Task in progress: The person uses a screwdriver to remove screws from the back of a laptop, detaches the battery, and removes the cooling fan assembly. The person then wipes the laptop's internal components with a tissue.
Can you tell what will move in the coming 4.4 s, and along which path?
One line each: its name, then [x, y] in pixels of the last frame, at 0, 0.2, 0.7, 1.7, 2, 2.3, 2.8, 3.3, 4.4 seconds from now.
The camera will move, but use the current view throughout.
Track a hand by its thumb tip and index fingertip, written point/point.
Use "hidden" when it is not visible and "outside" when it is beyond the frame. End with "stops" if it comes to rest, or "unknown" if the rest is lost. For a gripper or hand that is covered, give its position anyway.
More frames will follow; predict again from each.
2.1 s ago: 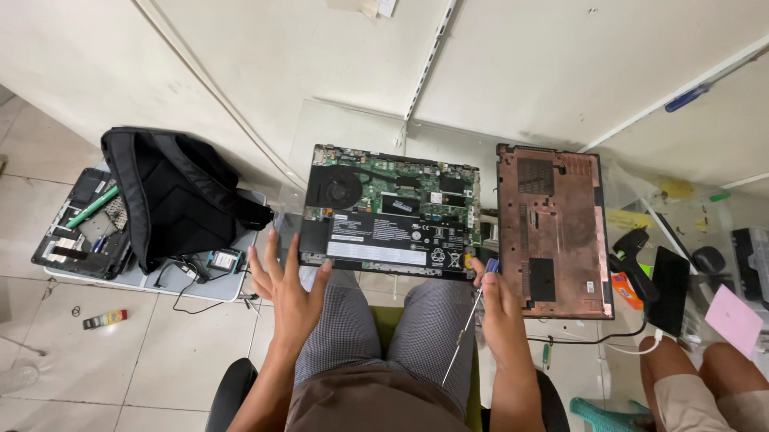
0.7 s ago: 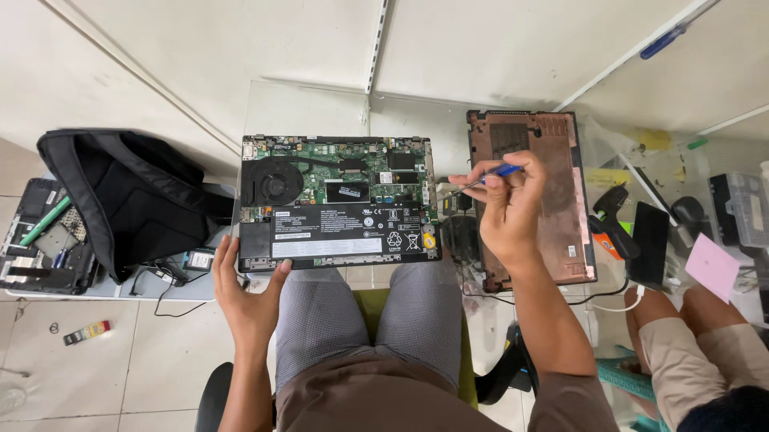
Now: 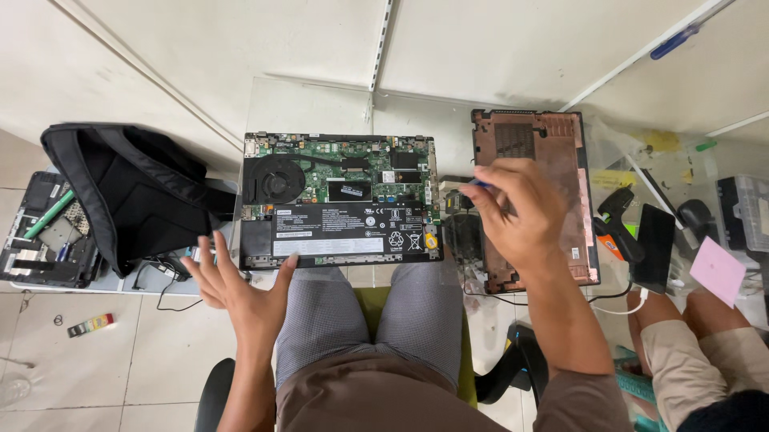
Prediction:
blue-handled screwdriver: [475, 184] [460, 187] [467, 179] [466, 181] [466, 181] [472, 180] [490, 189] [508, 186] [522, 193]
left hand: [298, 258]/[223, 230] [369, 226]/[360, 180] [464, 191]/[469, 179] [468, 191]/[458, 186] [463, 197]/[455, 195] [468, 193]/[467, 188] [421, 219]/[426, 194] [431, 214]/[425, 208] [402, 201]/[399, 196]
right hand: [467, 183]/[478, 166] [456, 172]/[459, 167] [480, 183]/[468, 149] [467, 168]/[470, 160] [465, 198]/[480, 138] [500, 169]/[473, 158] [516, 171]/[489, 154] [547, 172]/[516, 153] [533, 184]/[513, 174]

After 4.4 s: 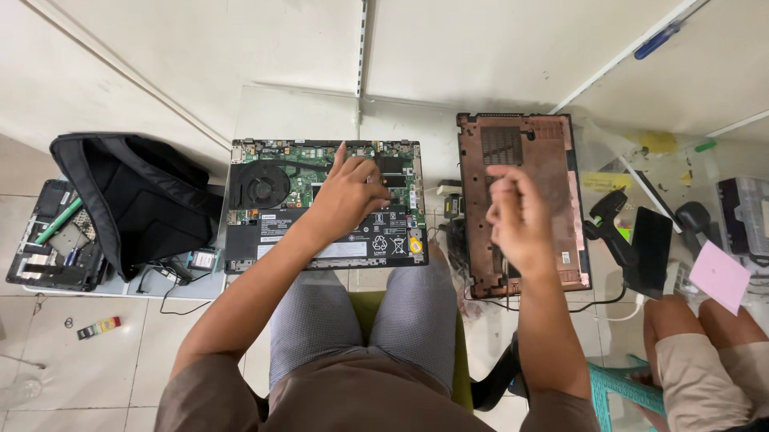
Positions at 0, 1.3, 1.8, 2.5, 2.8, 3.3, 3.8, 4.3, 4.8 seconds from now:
blue-handled screwdriver: [502, 192] [431, 209] [431, 211] stops
right hand: [512, 183]/[494, 173] [421, 217]/[417, 202] stops

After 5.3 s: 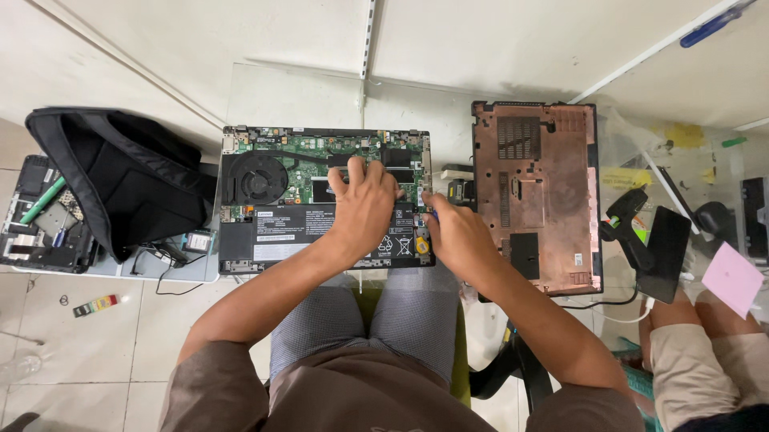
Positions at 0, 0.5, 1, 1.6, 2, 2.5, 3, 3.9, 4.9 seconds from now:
opened laptop with exposed motherboard: [327, 199] [327, 199] [327, 201] [331, 205] [332, 210] [344, 225] [349, 230] [355, 212] [355, 212]
blue-handled screwdriver: [434, 215] [434, 215] [448, 301] [429, 345] [437, 308] [460, 253] [434, 210] [385, 129] [379, 130]
left hand: [398, 194]/[381, 194] [400, 192]/[384, 191] [250, 141]/[234, 119] [236, 136]/[225, 138] [218, 186]/[199, 193] [259, 267]/[251, 276] [276, 260]/[279, 220] [343, 140]/[349, 132] [346, 138]/[353, 133]
right hand: [427, 219]/[424, 203] [427, 220]/[424, 203] [414, 295]/[437, 260] [432, 281]/[447, 252] [443, 242]/[448, 227] [442, 193]/[444, 175] [411, 191]/[428, 163] [370, 137]/[363, 130] [367, 138]/[366, 133]

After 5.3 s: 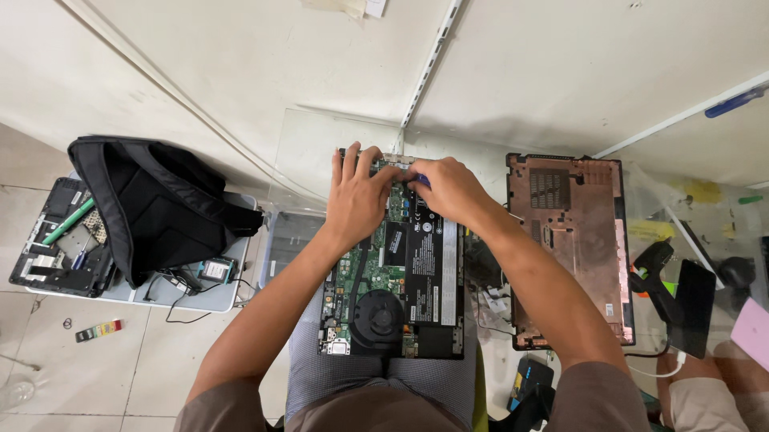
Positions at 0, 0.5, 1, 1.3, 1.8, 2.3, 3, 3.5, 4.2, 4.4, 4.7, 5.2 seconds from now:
opened laptop with exposed motherboard: [393, 253] [393, 253] [393, 253] [393, 253] [393, 253] [393, 253] [387, 245] [380, 245] [360, 246] [364, 249] stops
blue-handled screwdriver: [423, 180] hidden hidden hidden [436, 173] [471, 144] [544, 225] [558, 243] [545, 243] [540, 243] [531, 243] [443, 222]
left hand: [389, 181]/[398, 178] [371, 177]/[386, 159] [371, 181]/[388, 168] [380, 181]/[389, 175] [390, 190]/[394, 176] [401, 189]/[391, 168] [336, 342]/[357, 359] [347, 352]/[317, 320] [313, 318]/[264, 272] [316, 315]/[268, 274] [305, 309]/[263, 275] [281, 302]/[229, 276]
right hand: [414, 186]/[409, 181] [424, 195]/[412, 196] [412, 185]/[400, 194] [407, 184]/[395, 185] [421, 177]/[417, 175] [454, 142]/[446, 141] [439, 172]/[442, 159] [456, 190]/[473, 192] [459, 245]/[470, 242] [467, 257]/[475, 248] [529, 244]/[511, 229] [439, 217]/[453, 207]

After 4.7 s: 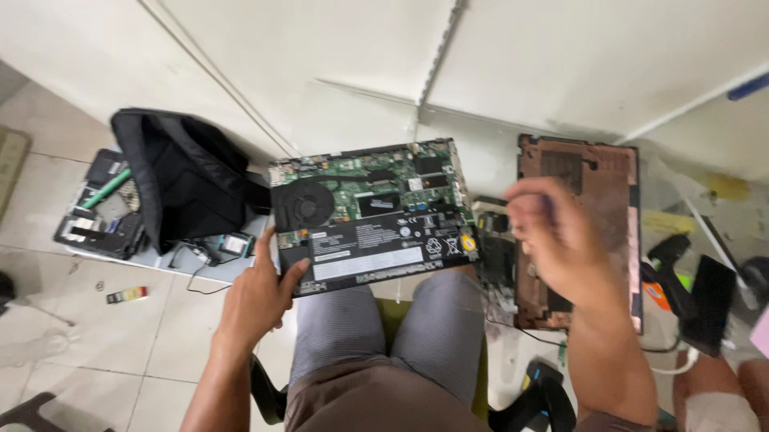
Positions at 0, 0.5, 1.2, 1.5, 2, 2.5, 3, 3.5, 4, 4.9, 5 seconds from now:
blue-handled screwdriver: [529, 209] [439, 176] [449, 173] [455, 169] [453, 165] [441, 166] [429, 167] [431, 159] [466, 159] [477, 275] [474, 278]
left hand: [310, 265]/[274, 233] [289, 259]/[244, 233] [386, 216]/[383, 200] [390, 215]/[386, 205] [387, 206]/[385, 203] [426, 191]/[438, 181] [440, 189]/[427, 170] [438, 199]/[433, 171] [413, 210]/[407, 204] [417, 266]/[416, 260] [418, 271]/[417, 265]
right hand: [526, 209]/[510, 196] [435, 172]/[450, 163] [445, 168]/[456, 158] [451, 166]/[462, 156] [449, 162]/[457, 152] [432, 174]/[438, 180] [432, 159]/[425, 151] [442, 152]/[435, 137] [498, 141]/[489, 125] [509, 282]/[523, 269] [506, 285]/[521, 274]

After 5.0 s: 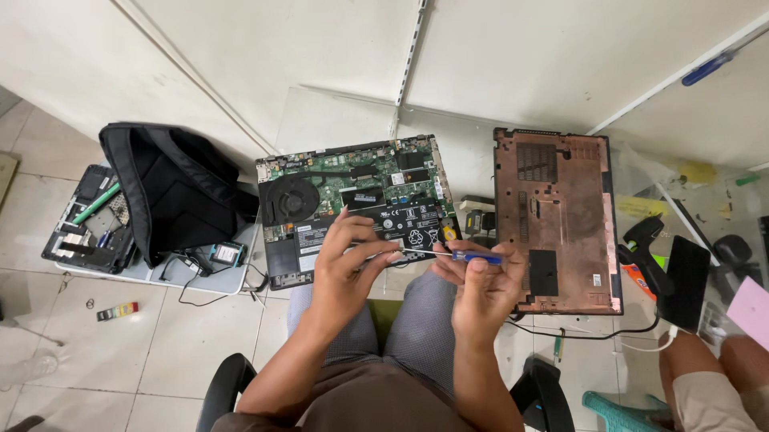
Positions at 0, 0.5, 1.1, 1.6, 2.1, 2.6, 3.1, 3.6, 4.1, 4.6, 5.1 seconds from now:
blue-handled screwdriver: [453, 254] [430, 239] [359, 170] [347, 164] [331, 153] [299, 169] [309, 166] [302, 160] [301, 166] [305, 157] [298, 158]
left hand: [399, 250]/[397, 243] [314, 229]/[297, 208] [276, 219]/[258, 197] [279, 215]/[262, 192] [261, 214]/[256, 195] [255, 214]/[229, 185] [317, 182]/[316, 176] [317, 183]/[306, 179] [327, 176]/[294, 181] [324, 182]/[318, 152] [313, 179]/[317, 169]
right hand: [484, 261]/[498, 251] [476, 242]/[488, 231] [366, 168]/[367, 155] [355, 157]/[357, 145] [315, 163]/[320, 150] [309, 169]/[316, 171] [270, 183]/[290, 136] [279, 192]/[293, 135] [278, 153]/[313, 144] [296, 145]/[292, 142] [293, 148]/[270, 138]

